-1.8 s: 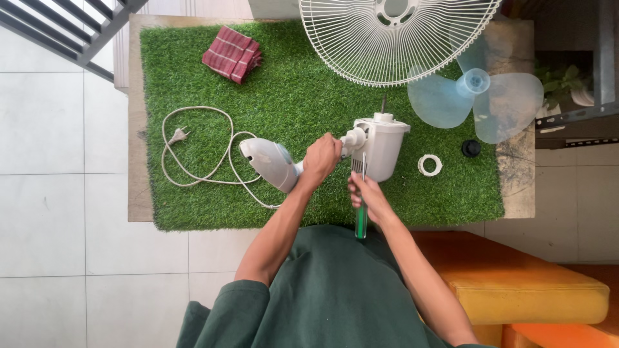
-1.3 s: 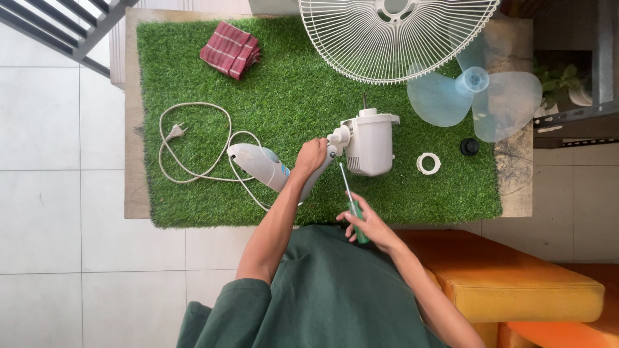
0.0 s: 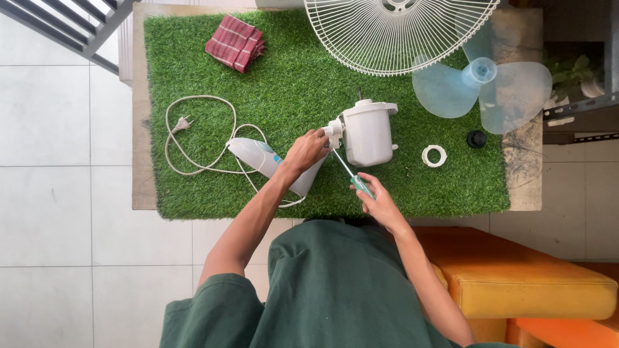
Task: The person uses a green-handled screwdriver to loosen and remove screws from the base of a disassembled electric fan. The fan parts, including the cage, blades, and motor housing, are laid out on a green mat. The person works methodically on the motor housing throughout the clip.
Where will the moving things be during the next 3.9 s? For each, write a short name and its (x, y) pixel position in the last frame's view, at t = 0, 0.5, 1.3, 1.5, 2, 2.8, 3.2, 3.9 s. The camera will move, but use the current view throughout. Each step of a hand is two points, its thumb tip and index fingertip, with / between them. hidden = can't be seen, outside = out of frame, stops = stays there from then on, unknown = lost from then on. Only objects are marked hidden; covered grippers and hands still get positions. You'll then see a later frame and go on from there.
green-handled screwdriver: (355, 179) (351, 171) (351, 170) (350, 165) (344, 153) (343, 155) (338, 163) (340, 159)
right hand: (358, 192)/(358, 176) (354, 184)/(354, 162) (355, 184)/(354, 162) (354, 174)/(352, 155) (334, 155)/(344, 147) (349, 164)/(351, 151) (333, 179)/(342, 161) (346, 170)/(347, 162)

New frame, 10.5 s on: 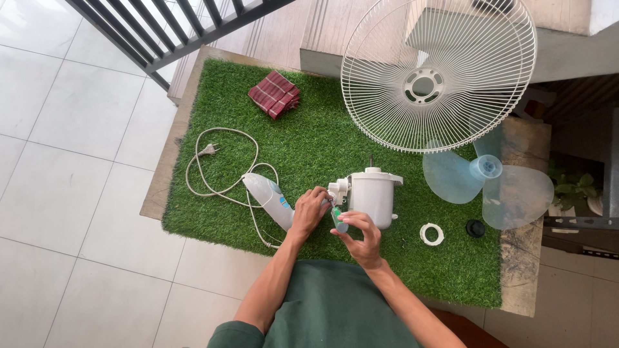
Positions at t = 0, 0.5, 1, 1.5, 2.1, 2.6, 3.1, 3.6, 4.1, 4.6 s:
right hand: (331, 233)/(345, 218) (341, 226)/(340, 217) (337, 224)/(344, 217) (335, 229)/(341, 220) (331, 234)/(339, 221) (335, 227)/(340, 220) (341, 226)/(338, 217) (332, 230)/(337, 223) (334, 230)/(341, 221) (344, 225)/(340, 219)

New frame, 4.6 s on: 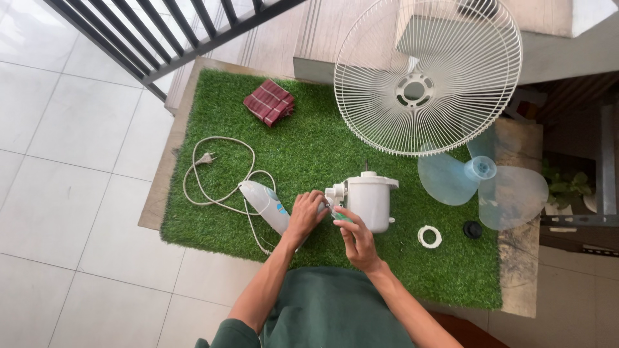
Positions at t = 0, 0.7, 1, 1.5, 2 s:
right hand: (342, 229)/(338, 222) (340, 227)/(337, 218) (334, 225)/(330, 219) (337, 229)/(350, 213) (334, 229)/(336, 216)

